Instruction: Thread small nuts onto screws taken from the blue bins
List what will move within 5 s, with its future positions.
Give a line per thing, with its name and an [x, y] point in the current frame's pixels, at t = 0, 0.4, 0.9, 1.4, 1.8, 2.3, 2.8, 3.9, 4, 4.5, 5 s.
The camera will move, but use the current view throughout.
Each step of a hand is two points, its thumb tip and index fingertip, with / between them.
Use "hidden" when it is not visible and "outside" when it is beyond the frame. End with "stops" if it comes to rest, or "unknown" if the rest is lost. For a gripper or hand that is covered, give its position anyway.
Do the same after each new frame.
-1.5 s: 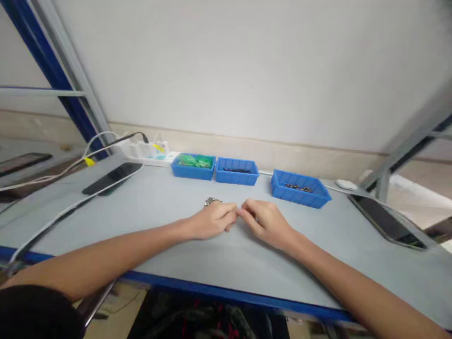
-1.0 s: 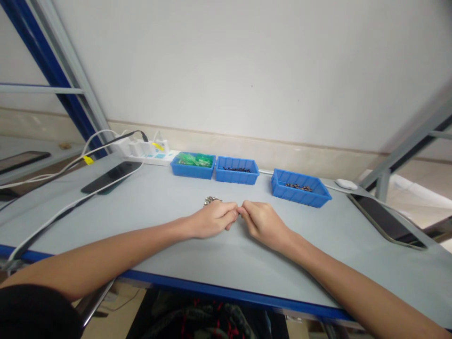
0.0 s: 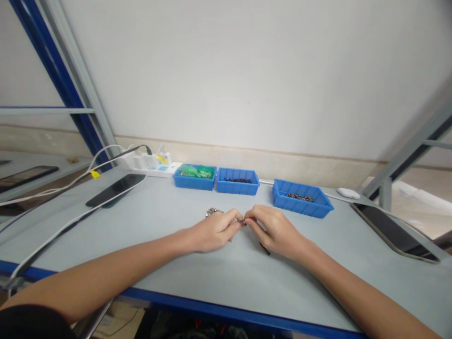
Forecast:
left hand: [239, 225]/[241, 228] [238, 222]/[238, 230] [238, 225]/[235, 232] [237, 225]/[235, 232] [236, 225]/[235, 232] [240, 229]/[235, 235] [239, 227]/[232, 236] [239, 226]/[237, 230] [238, 225]/[239, 227] [235, 223]/[236, 229] [236, 224]/[236, 230]
right hand: [248, 221]/[245, 224] [246, 225]/[244, 223] [246, 222]/[245, 226] [246, 223]/[244, 226] [246, 225]/[243, 226] [245, 226]/[242, 230] [245, 228]/[243, 229] [244, 223]/[243, 229] [244, 222]/[244, 229] [242, 228]/[241, 228] [242, 227]/[241, 230]

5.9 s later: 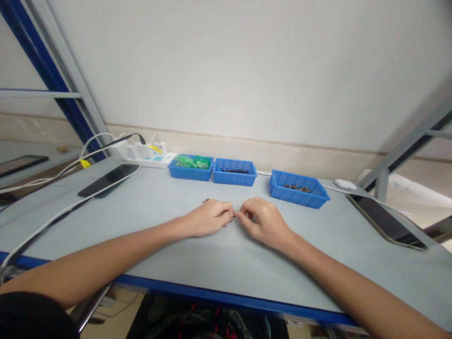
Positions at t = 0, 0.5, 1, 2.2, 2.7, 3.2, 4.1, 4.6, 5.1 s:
black screw: [235, 214] [236, 213] [236, 212] [236, 212] [236, 213] [236, 213] [237, 214] [223, 215] [223, 216]
right hand: [238, 214]/[242, 220] [241, 215]/[238, 217] [239, 214]/[238, 218] [239, 216]/[236, 213] [240, 217]/[237, 216] [238, 214]/[239, 218] [239, 216]/[237, 215] [294, 173]/[292, 173] unknown

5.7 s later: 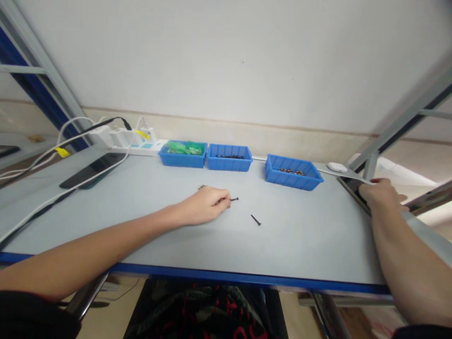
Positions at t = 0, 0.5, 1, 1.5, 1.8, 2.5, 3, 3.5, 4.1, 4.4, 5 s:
black screw: [219, 202] [219, 203] [234, 201] stops
right hand: [357, 186]/[371, 181] [343, 145]/[340, 143] [238, 204]/[235, 202] [236, 203]/[235, 205] [237, 204]/[237, 205] [237, 205]/[236, 205] [239, 202]/[236, 205] [236, 205]/[237, 205] stops

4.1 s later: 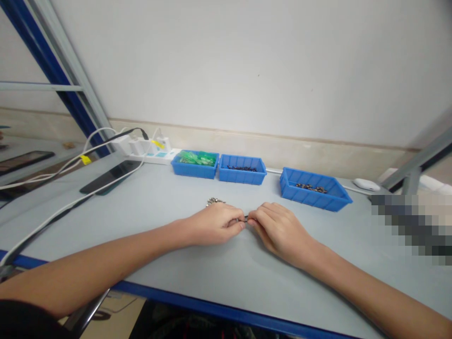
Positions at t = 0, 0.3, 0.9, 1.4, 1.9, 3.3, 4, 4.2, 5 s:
left hand: [243, 225]/[239, 232] [242, 224]/[236, 232] [242, 226]/[239, 231] [242, 226]/[241, 231] [244, 225]/[240, 231] [243, 222]/[241, 229] [245, 230]/[248, 226] [242, 234]/[246, 232] [238, 232]/[236, 238]
right hand: [250, 222]/[250, 224] [248, 226]/[249, 224] [249, 224]/[251, 226] [249, 228]/[251, 227] [249, 226]/[252, 228] [253, 222]/[251, 223] [255, 158]/[254, 152] [253, 191]/[251, 187] [249, 214]/[242, 212]

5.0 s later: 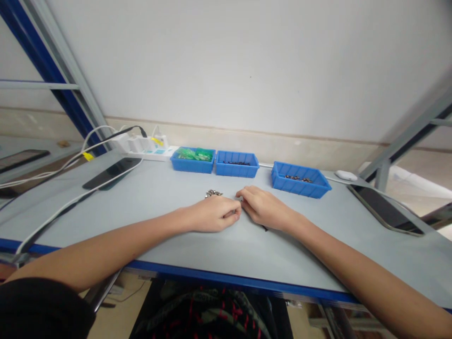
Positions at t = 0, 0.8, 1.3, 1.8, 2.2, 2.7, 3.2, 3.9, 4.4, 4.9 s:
left hand: [234, 217]/[233, 221] [238, 214]/[234, 219] [236, 203]/[233, 214] [237, 202]/[234, 215] [237, 203]/[233, 216] [241, 209]/[235, 216] [243, 211]/[236, 217] [239, 204]/[233, 213] [239, 203]/[233, 214] [243, 210]/[236, 214]
right hand: [244, 202]/[238, 200] [243, 201]/[236, 203] [242, 202]/[236, 204] [243, 203]/[245, 204] [242, 202]/[241, 203] [246, 205]/[250, 207] [248, 207]/[248, 209] stops

